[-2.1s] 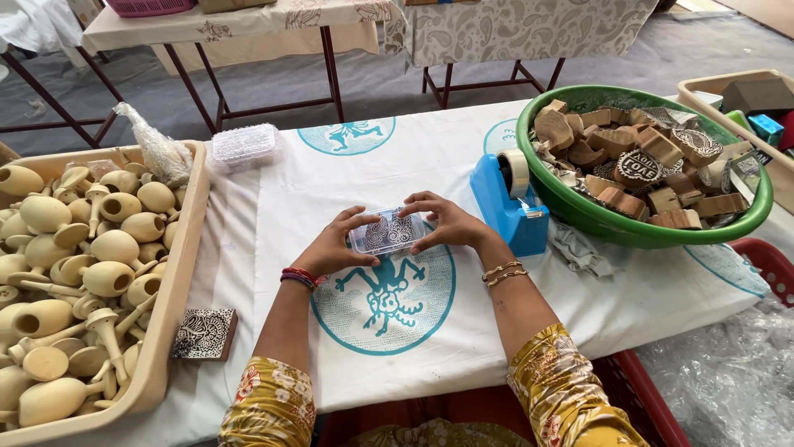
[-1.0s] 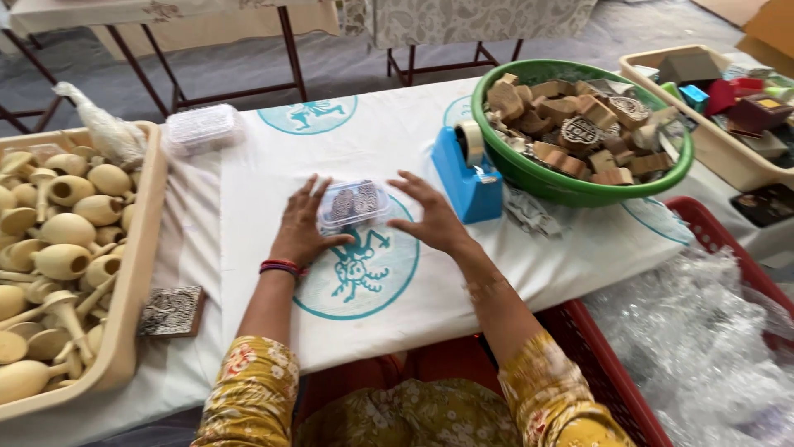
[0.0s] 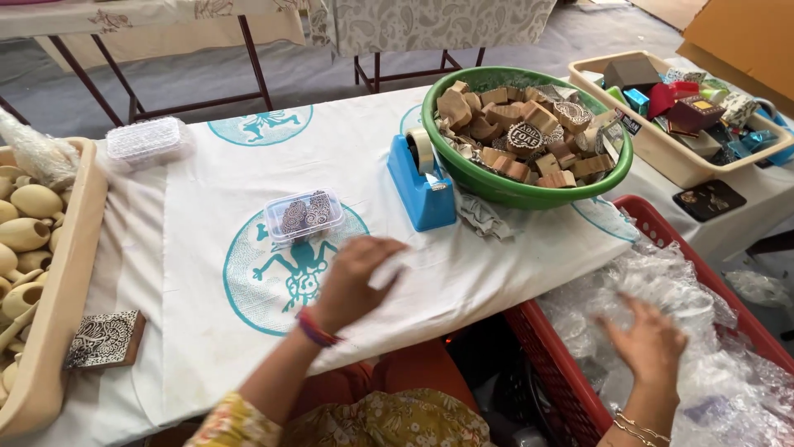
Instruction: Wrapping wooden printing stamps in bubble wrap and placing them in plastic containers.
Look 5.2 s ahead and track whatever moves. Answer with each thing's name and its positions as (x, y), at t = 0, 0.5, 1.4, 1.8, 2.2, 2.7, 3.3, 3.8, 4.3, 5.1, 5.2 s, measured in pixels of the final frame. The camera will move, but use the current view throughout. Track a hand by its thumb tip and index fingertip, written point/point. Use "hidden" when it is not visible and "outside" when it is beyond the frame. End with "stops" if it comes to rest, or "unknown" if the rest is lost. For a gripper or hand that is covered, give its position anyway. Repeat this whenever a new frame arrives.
large bubble wrap sheet: (633, 317) (617, 310) (451, 259) (368, 227) (344, 221) (340, 211) (320, 219) (302, 198) (310, 213) (313, 191) (302, 183)
small bubble wrap scrap: hidden hidden (457, 381) (431, 349) (512, 321) hidden hidden hidden hidden hidden hidden
left hand: (403, 272)/(407, 251) (569, 357)/(590, 300) (386, 208)/(396, 213) (306, 194)/(317, 205) (283, 164)/(293, 168) (300, 175)/(300, 169) (268, 172)/(264, 169) (290, 183)/(217, 138) (254, 174)/(248, 169) (257, 217)/(240, 212) (237, 199)/(225, 199)
right hand: (596, 319)/(618, 296) (584, 331)/(589, 315) (588, 316)/(601, 305) (426, 379)/(427, 344) (531, 332)/(537, 312) (508, 270)/(522, 248) (339, 172)/(340, 156) (335, 200)/(325, 176) (340, 183)/(338, 166) (371, 142)/(376, 145) (372, 139)/(383, 131)

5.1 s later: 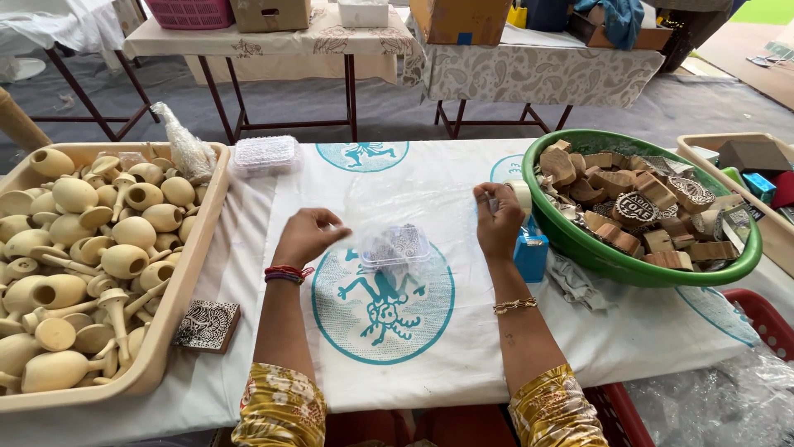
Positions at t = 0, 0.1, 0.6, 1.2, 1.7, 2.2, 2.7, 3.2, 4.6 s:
large bubble wrap sheet: (403, 221) (395, 212) (386, 211) (353, 197) (390, 208) (400, 212) (393, 216) (398, 205) (391, 231)
left hand: (354, 237)/(338, 229) (339, 218)/(327, 216) (347, 205)/(338, 206) (294, 196)/(279, 180) (399, 225)/(400, 222) (393, 225)/(388, 212) (378, 202)/(380, 195) (380, 224)/(381, 212) (323, 200)/(321, 194)
right hand: (477, 186)/(480, 189) (480, 184)/(492, 178) (414, 234)/(411, 227) (418, 223)/(416, 214) (411, 234)/(421, 220) (417, 232)/(424, 225) (405, 230)/(411, 226) (426, 214)/(436, 207) (462, 222)/(464, 199)

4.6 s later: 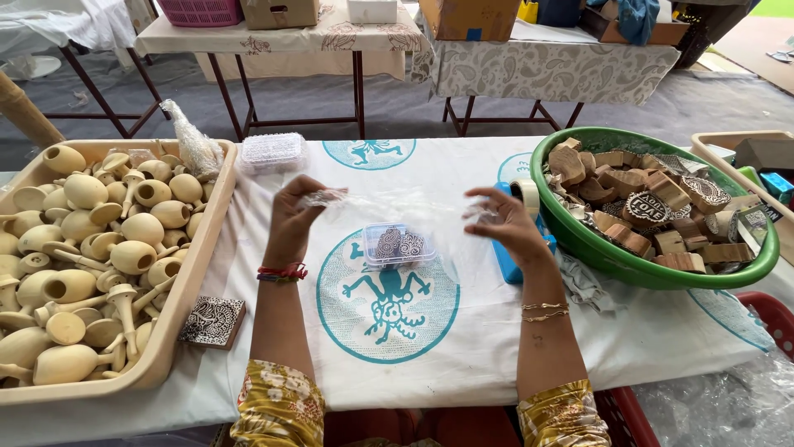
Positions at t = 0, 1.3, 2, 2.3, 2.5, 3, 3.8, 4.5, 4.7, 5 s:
clear plastic container with wooden stamps: (399, 245) (399, 245) (399, 245) (399, 245) (399, 245) (389, 252) (395, 220) (391, 253) stops
large bubble wrap sheet: (397, 230) (370, 213) (369, 240) (367, 237) (369, 244) (347, 250) (380, 278) (382, 269) stops
left hand: (328, 198)/(327, 192) (275, 115)/(276, 105) (373, 218)/(349, 202) (375, 224)/(348, 207) (369, 223)/(348, 207) (374, 228)/(363, 215) (378, 245)/(376, 229) (357, 235)/(355, 215) (390, 281)/(381, 220) (387, 277)/(378, 236)
right hand: (469, 221)/(470, 197) (481, 193)/(481, 196) (445, 212)/(429, 225) (442, 280)/(433, 217) (449, 269)/(451, 218) (401, 279)/(403, 227) (428, 208)/(425, 235) (405, 247)/(419, 225) (411, 261)/(418, 225) (435, 350)/(416, 309)

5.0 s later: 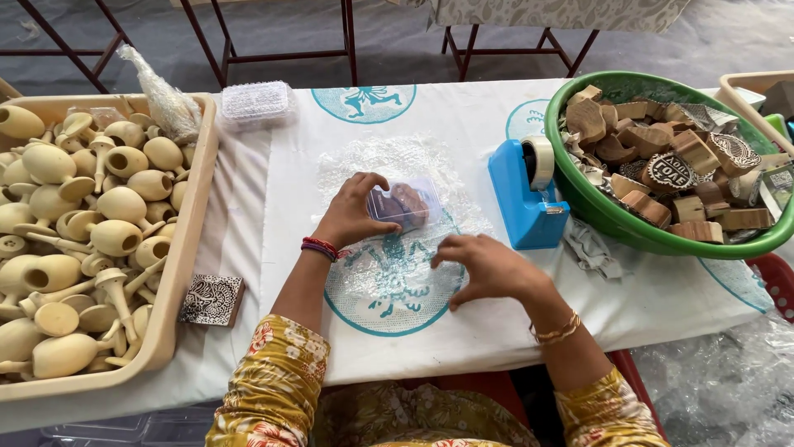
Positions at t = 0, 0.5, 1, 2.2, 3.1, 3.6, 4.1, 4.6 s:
large bubble wrap sheet: (395, 223) (390, 196) (387, 184) stops
strip of clear tape: hidden hidden hidden hidden hidden (547, 191) (555, 190) (555, 209)
left hand: (398, 234)/(387, 190) (362, 187)/(379, 167) (353, 182)/(353, 186) (410, 238)/(394, 179) (407, 239)/(391, 180) stops
right hand: (451, 309)/(431, 268) (430, 193)/(431, 186) (416, 169)/(424, 152) (427, 179)/(423, 174) (555, 196)/(559, 195) (553, 192)/(552, 197) (566, 200)/(561, 202) (558, 218)/(557, 222)

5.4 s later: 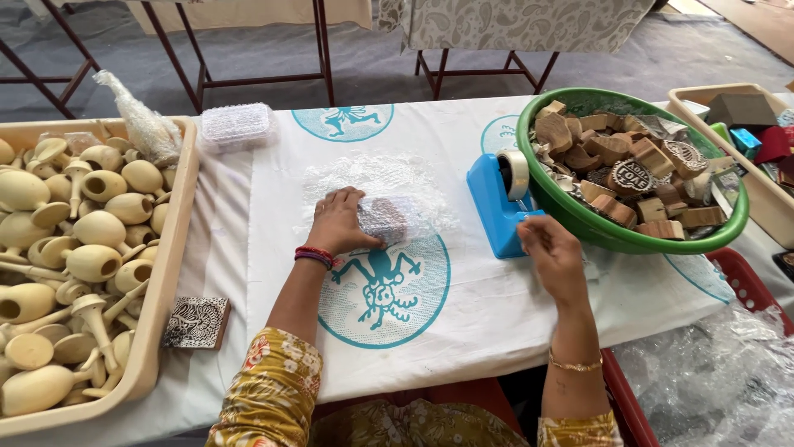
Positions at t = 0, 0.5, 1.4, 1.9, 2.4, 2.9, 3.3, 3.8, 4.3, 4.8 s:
large bubble wrap sheet: (377, 201) (364, 202) (364, 202) (359, 203) (360, 200) stops
strip of clear tape: (524, 220) (384, 183) (375, 182) (390, 182) (390, 187) (389, 190) (385, 199) (382, 204) (384, 201) (389, 200)
left hand: (384, 250)/(360, 192) (370, 196)/(358, 177) (365, 187)/(368, 185) (380, 253)/(360, 195) (380, 252)/(372, 191) (383, 244)/(376, 203) (385, 240)/(379, 204) (386, 240)/(380, 204) (382, 235)/(395, 204) (386, 247)/(383, 202)
right hand: (522, 229)/(520, 230) (399, 198)/(385, 173) (379, 189)/(378, 171) (393, 174)/(395, 171) (394, 183)/(394, 184) (390, 184)/(393, 186) (388, 196)/(395, 199) (383, 198)/(391, 197) (382, 194)/(390, 187) (388, 181)/(382, 178)

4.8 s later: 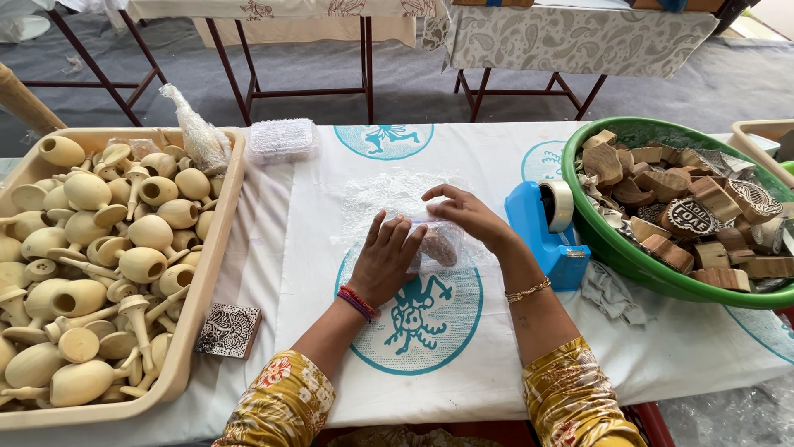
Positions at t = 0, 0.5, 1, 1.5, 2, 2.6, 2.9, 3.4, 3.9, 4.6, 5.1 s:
clear plastic container with wooden stamps: (429, 245) (431, 244) (421, 246) (415, 241) (411, 238) (412, 252) (413, 258) (411, 249) (409, 250) (416, 247) (420, 241)
large bubble wrap sheet: (402, 216) (403, 215) (411, 224) (414, 220) (413, 218) (414, 243) (414, 246) (407, 240) (406, 240) (418, 240) (425, 235)
left hand: (422, 270)/(424, 226) (424, 265)/(426, 227) (420, 280)/(404, 214) (399, 190)/(388, 165) (389, 193)/(382, 187) (405, 253)/(400, 252) (411, 284)/(415, 245) (391, 262)/(401, 256) (392, 263)/(403, 255) (413, 281)/(403, 209) (409, 272)/(409, 215)
right hand: (430, 205)/(424, 201) (431, 207)/(424, 201) (428, 230)/(421, 224) (429, 272)/(416, 237) (429, 268)/(416, 227) (439, 277)/(415, 193) (446, 263)/(437, 236) (427, 250)/(424, 244) (417, 265)/(422, 253) (462, 258)/(457, 232) (478, 214)/(481, 204)

